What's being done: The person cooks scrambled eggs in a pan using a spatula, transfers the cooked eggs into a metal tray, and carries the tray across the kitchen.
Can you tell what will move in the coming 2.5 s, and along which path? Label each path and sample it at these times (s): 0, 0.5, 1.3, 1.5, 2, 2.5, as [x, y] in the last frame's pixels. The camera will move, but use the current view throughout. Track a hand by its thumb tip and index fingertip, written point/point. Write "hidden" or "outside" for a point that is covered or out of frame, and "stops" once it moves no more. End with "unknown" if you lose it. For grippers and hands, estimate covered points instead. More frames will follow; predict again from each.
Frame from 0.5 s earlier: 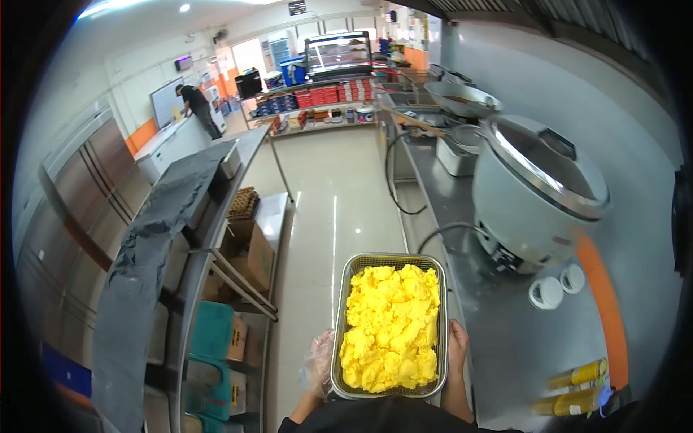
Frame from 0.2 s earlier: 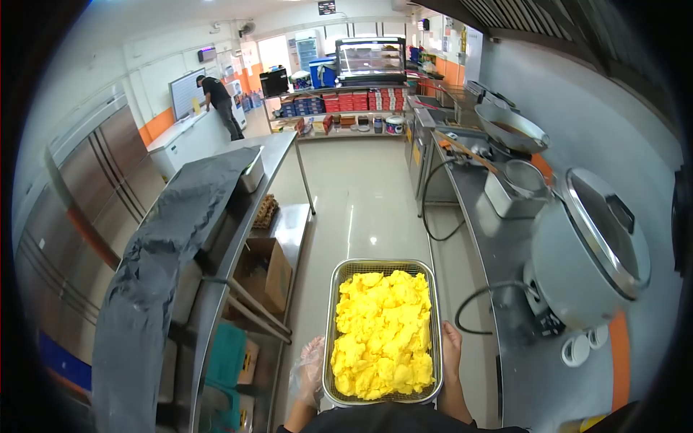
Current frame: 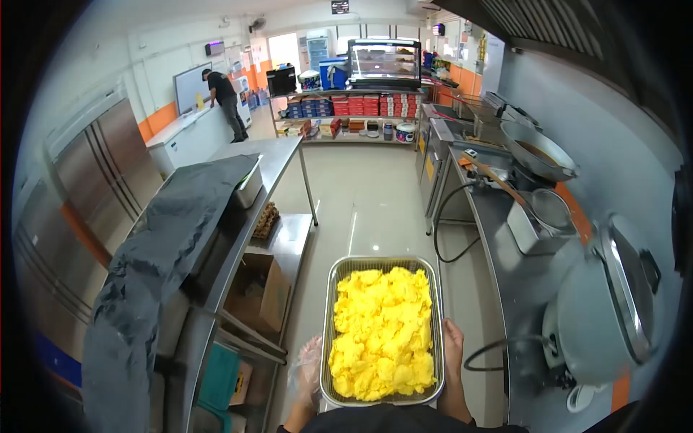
metal tray of scrambled eggs: [383, 331] [353, 185] [321, 115] [304, 111] [266, 105] [242, 92]
left hand: [320, 342]/[314, 330] [314, 208]/[311, 206] [303, 136]/[301, 136] [291, 131]/[289, 132] [262, 128]/[260, 129] [232, 98]/[233, 100]
right hand: [440, 316]/[432, 325] [387, 167]/[382, 170] [338, 102]/[336, 104] [317, 97]/[316, 99] [275, 92]/[275, 94] [251, 87]/[250, 88]

